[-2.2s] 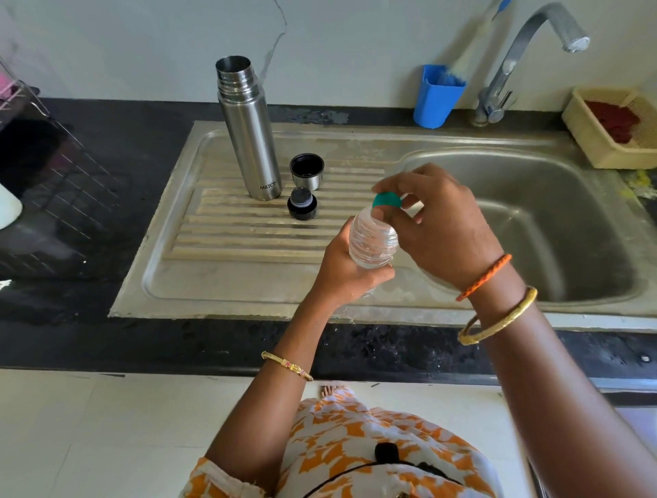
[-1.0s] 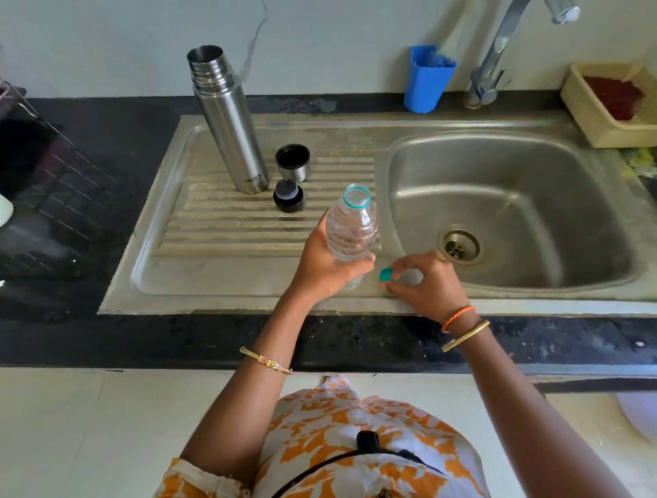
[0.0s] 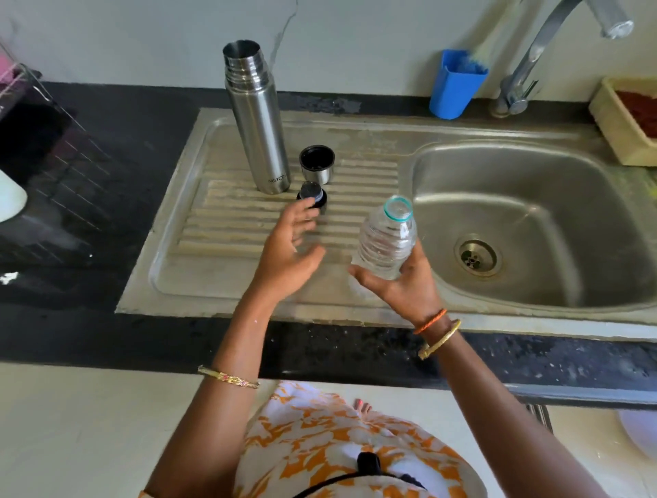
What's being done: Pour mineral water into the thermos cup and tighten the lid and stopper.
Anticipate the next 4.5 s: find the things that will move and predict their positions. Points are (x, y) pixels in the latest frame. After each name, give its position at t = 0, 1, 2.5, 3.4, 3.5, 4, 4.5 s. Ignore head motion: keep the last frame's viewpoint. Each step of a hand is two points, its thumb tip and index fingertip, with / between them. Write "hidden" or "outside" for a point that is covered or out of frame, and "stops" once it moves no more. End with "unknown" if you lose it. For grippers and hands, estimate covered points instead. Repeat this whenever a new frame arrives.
clear plastic water bottle: (382, 249) (331, 94) (351, 77) (352, 69) stops
stainless steel thermos: (259, 123) (261, 124) (258, 141) stops
left hand: (319, 248)/(315, 200) (280, 134)/(255, 100) (278, 158)/(248, 110) (277, 159)/(249, 109) (276, 160)/(250, 110) stops
right hand: (348, 271)/(377, 237) (304, 110)/(328, 59) (337, 104)/(335, 35) (344, 94)/(334, 27) (347, 95)/(333, 28) (347, 98)/(333, 29) (352, 97)/(333, 26)

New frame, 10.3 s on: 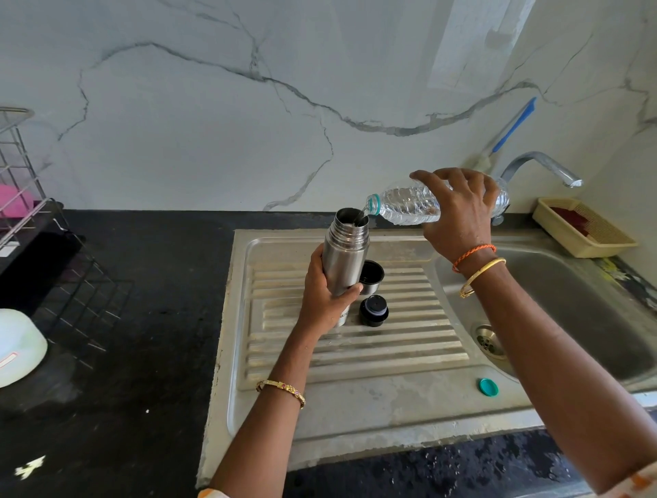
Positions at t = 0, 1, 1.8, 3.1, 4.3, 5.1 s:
clear plastic water bottle: (439, 201) (439, 200) (439, 198) (441, 196) (444, 191) (442, 181)
left hand: (361, 286)/(334, 245) (362, 286)/(333, 246) (361, 287)/(337, 259) stops
right hand: (440, 223)/(418, 175) (440, 222)/(417, 175) (437, 218)/(417, 173) (436, 217)/(416, 170) (442, 212)/(418, 168) (449, 201)/(416, 162)

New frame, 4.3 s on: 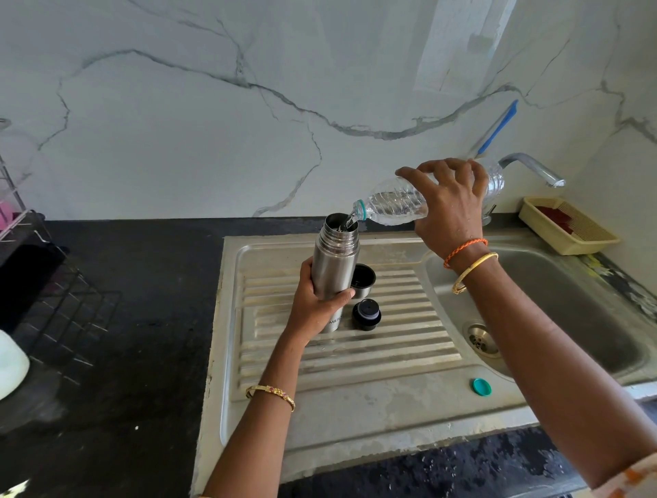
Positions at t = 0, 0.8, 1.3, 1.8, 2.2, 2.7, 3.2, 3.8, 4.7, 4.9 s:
clear plastic water bottle: (431, 194) (430, 185) (428, 180) (425, 178) (403, 171) (380, 149) (393, 133) (476, 268) (444, 349) (449, 350)
teal bottle cap: (480, 386) (480, 386) (480, 386) (480, 386) (480, 386) (480, 386) (480, 386) (480, 386) (481, 385) (509, 364)
left hand: (352, 293)/(328, 264) (352, 291)/(328, 263) (353, 292)/(328, 263) (352, 293)/(328, 264) (351, 295)/(328, 265) (353, 294)/(329, 262) (350, 310)/(327, 275) (399, 305)/(356, 275) (490, 362)/(446, 320) (494, 364)/(456, 321)
right hand: (430, 215)/(405, 172) (437, 204)/(403, 166) (434, 199)/(401, 163) (430, 190)/(394, 160) (406, 164)/(370, 155) (377, 167)/(352, 160) (378, 159)/(355, 143) (444, 285)/(470, 248) (477, 389)/(463, 375) (497, 368)/(504, 358)

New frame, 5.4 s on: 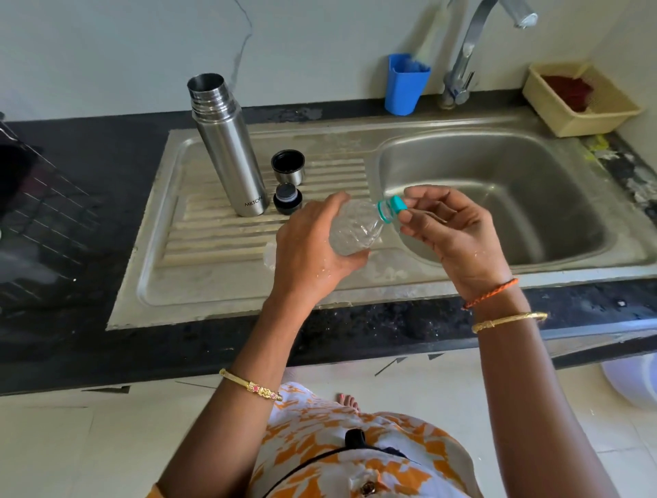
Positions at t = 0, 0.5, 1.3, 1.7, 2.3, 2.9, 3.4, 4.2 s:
clear plastic water bottle: (328, 234) (319, 254) (319, 251) (323, 247) (332, 244) (353, 193) (349, 70) (341, 58)
teal bottle cap: (396, 205) (394, 236) (395, 239) (396, 231) (397, 224) (389, 155) (347, 21) (347, 7)
left hand: (372, 253)/(347, 199) (361, 273)/(344, 214) (361, 276)/(352, 218) (364, 270)/(353, 214) (373, 264)/(361, 208) (389, 208)/(365, 161) (374, 58)/(344, 47) (320, 70)/(321, 62)
right hand: (405, 219)/(408, 195) (393, 247)/(391, 221) (387, 245)/(392, 240) (390, 234)/(395, 225) (390, 232)/(394, 210) (377, 204)/(377, 185) (338, 98)/(355, 72) (349, 82)/(366, 78)

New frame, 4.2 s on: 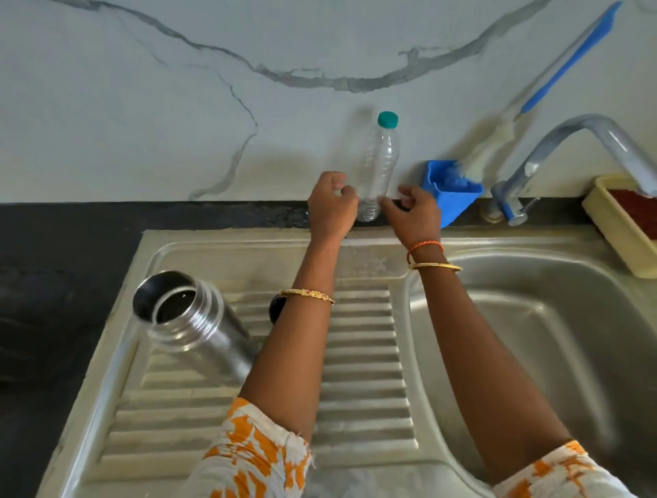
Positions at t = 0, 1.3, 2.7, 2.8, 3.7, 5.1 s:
stainless steel thermos: (200, 334) (200, 334) (233, 410) (238, 432) (259, 470) (269, 454)
black thermos stopper: (288, 375) (288, 375) (357, 379) (349, 386) (210, 483) (238, 451)
left hand: (344, 189)/(344, 175) (234, 436)/(184, 382) (268, 445)/(228, 391) (278, 470)/(236, 413) outside/(267, 432) (306, 481)/(274, 424)
right hand: (379, 199)/(399, 190) (290, 413)/(315, 360) (333, 384)/(372, 350) (330, 404)/(380, 355) outside/(172, 418) outside/(233, 397)

